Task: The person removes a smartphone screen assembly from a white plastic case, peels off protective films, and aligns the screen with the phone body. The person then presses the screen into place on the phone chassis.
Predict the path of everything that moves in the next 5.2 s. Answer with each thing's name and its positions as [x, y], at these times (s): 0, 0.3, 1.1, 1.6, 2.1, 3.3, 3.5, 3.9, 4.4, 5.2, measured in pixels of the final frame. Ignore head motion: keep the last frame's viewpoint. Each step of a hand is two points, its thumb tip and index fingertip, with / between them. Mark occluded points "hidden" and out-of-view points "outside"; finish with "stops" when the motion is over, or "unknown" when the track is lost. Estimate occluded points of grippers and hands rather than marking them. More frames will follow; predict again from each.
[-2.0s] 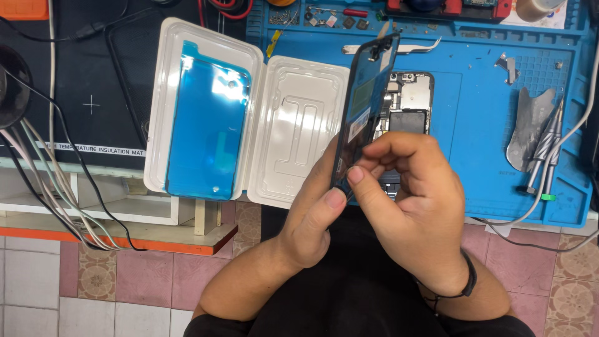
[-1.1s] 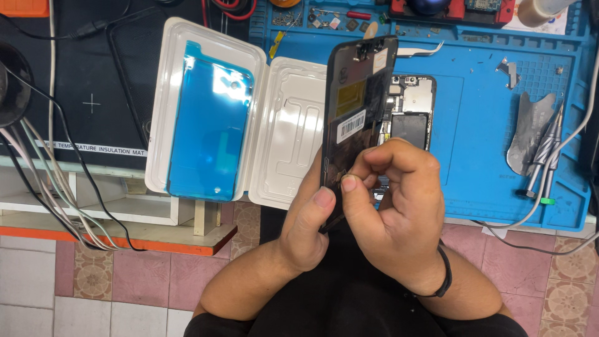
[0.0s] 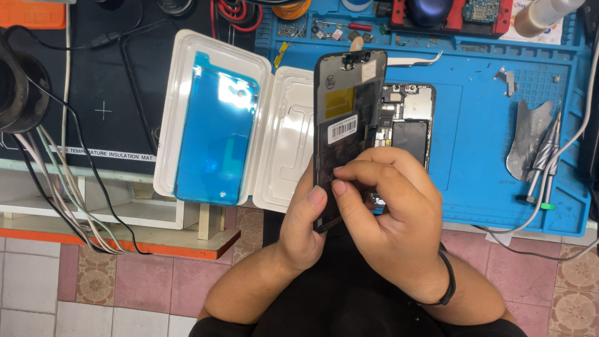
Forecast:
smartphone screen assembly: [347, 136] [350, 134] [342, 129] [329, 112] [327, 110] [270, 122] [268, 133] [187, 155] [150, 170] [144, 180]
small protective film scrap: hidden hidden hidden hidden hidden [356, 166] [345, 169] [310, 165] [304, 162] [294, 157]
left hand: [317, 192]/[347, 149] [326, 196]/[348, 147] [320, 188]/[339, 136] [300, 167]/[333, 129] [302, 165]/[330, 120] [229, 154]/[294, 136] [226, 157]/[289, 137] [145, 187]/[213, 151] [108, 207]/[176, 166] [105, 216]/[175, 173]
right hand: [338, 182]/[346, 168] [344, 178]/[361, 146] [338, 180]/[337, 164] [310, 164]/[319, 148] [309, 162]/[318, 151] [343, 178]/[351, 163] [328, 178]/[335, 156] [289, 176]/[291, 157] [243, 167]/[243, 152] [294, 154]/[276, 143]

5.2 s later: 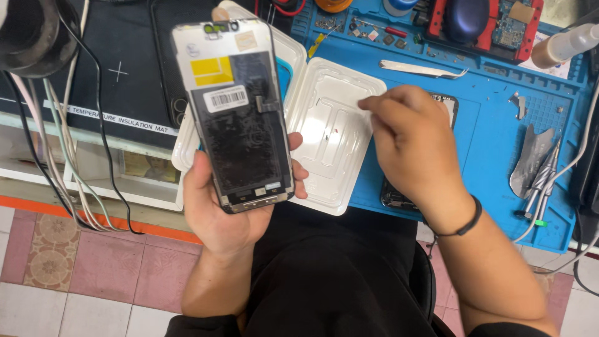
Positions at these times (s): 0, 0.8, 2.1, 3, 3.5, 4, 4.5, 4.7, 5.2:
smartphone screen assembly: [236, 120] [229, 99] [359, 142] [386, 155] [392, 162] [409, 169] [402, 170] [390, 171] [390, 174]
left hand: [195, 151]/[264, 119] [173, 135]/[259, 105] [275, 167]/[383, 160] [309, 172]/[411, 172] [322, 193]/[403, 172] [348, 220]/[414, 190] [362, 238]/[411, 180] [347, 222]/[403, 175] [342, 225]/[401, 185]
right hand: [377, 117]/[362, 104] [351, 88]/[341, 79] [436, 170]/[426, 101] [475, 145]/[459, 114] [468, 155]/[464, 126] [461, 149]/[467, 128] [442, 137]/[442, 124] [436, 141]/[434, 128] [439, 144]/[434, 131]

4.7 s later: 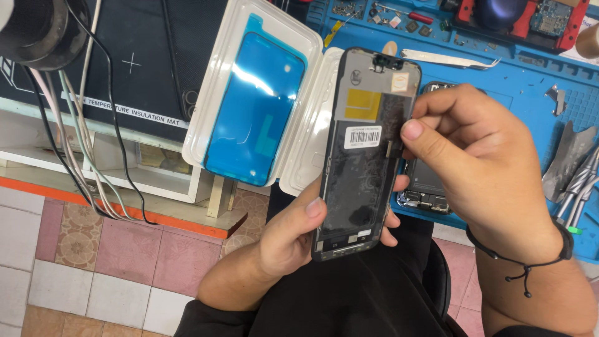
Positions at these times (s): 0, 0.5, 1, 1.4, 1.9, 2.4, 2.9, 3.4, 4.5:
smartphone screen assembly: [367, 155] [366, 157] [372, 153] [383, 158] [389, 157] [398, 171] [390, 171] [386, 165] [430, 186]
left hand: [321, 196]/[382, 160] [316, 198]/[378, 168] [312, 183]/[389, 180] [333, 201]/[394, 174] [327, 186]/[401, 181] [329, 211]/[403, 194] [325, 195]/[404, 176] [323, 182]/[398, 164] [361, 185]/[447, 197]
right hand: [409, 129]/[410, 117] [411, 132]/[409, 120] [428, 134]/[427, 118] [436, 136]/[435, 120] [451, 142]/[451, 125] [463, 162]/[466, 148] [465, 160]/[461, 145] [462, 150]/[455, 141] [526, 170]/[545, 123]

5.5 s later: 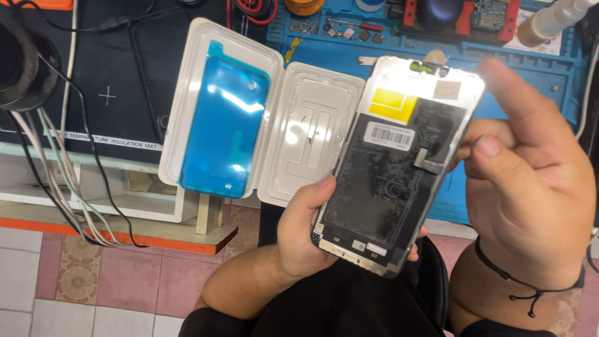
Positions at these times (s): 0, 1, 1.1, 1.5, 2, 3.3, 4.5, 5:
smartphone screen assembly: [395, 166] [398, 148] [400, 147] [398, 135] [395, 121] [373, 123] [418, 140] [421, 161]
left hand: [330, 175]/[406, 193] [347, 191]/[405, 163] [349, 191]/[407, 161] [348, 182]/[416, 169] [341, 150]/[411, 151] [333, 157]/[394, 149] [416, 222]/[415, 142] [370, 195]/[428, 168]
right hand: [488, 147]/[493, 84] [424, 201]/[460, 114] [427, 200]/[456, 118] [426, 211]/[448, 131] [411, 215]/[442, 120] [379, 221]/[379, 201] [431, 253]/[440, 181] [466, 172]/[514, 120]

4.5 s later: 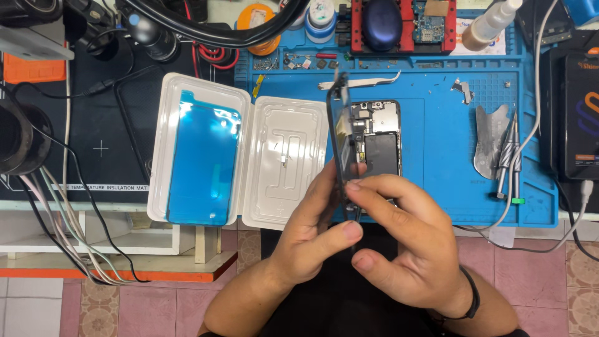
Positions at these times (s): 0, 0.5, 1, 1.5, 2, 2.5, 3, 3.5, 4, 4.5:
smartphone screen assembly: [343, 154] [347, 173] [344, 177] [342, 183] [339, 185] [340, 185] [395, 166] [411, 162] [409, 172] [410, 177]
left hand: [350, 230]/[345, 157] [300, 210]/[361, 179] [297, 213]/[359, 183] [292, 224]/[357, 187] [289, 218]/[354, 188] [294, 220]/[352, 190] [396, 246]/[366, 179] [368, 214]/[346, 163] [371, 213]/[376, 185] unknown
right hand: [352, 258]/[354, 191] [388, 179]/[416, 127] [387, 186]/[406, 136] [395, 192]/[407, 151] [388, 206]/[399, 158] [383, 210]/[393, 159] [413, 211]/[395, 169] [451, 179]/[424, 161] [445, 188]/[417, 166] [431, 200]/[416, 173]

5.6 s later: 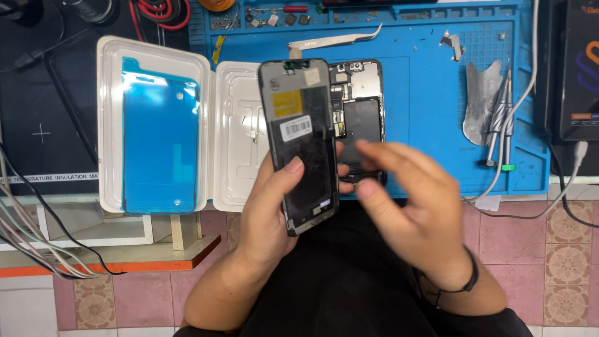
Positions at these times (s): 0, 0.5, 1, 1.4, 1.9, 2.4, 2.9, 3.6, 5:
smartphone screen assembly: [301, 146] [267, 140] [307, 134] [349, 110] [379, 81] [380, 72] [381, 71] [377, 70] [370, 60]
open phone chassis: [358, 122] [352, 122] [358, 117] [383, 113] [389, 96] [381, 92] stops
left hand: [292, 162]/[319, 137] [245, 152]/[291, 133] [299, 148]/[308, 118] [357, 127]/[347, 96] [393, 101]/[372, 71] [389, 96]/[374, 67] [395, 94]/[370, 61] [390, 91]/[363, 58] [386, 80]/[357, 55]
right hand: [358, 183]/[365, 143] [322, 180]/[370, 107] [342, 170]/[391, 102] [367, 162]/[407, 101] [397, 106]/[391, 71] [395, 97]/[392, 66] [396, 89]/[395, 65] [387, 82]/[389, 58] [378, 82]/[380, 50]

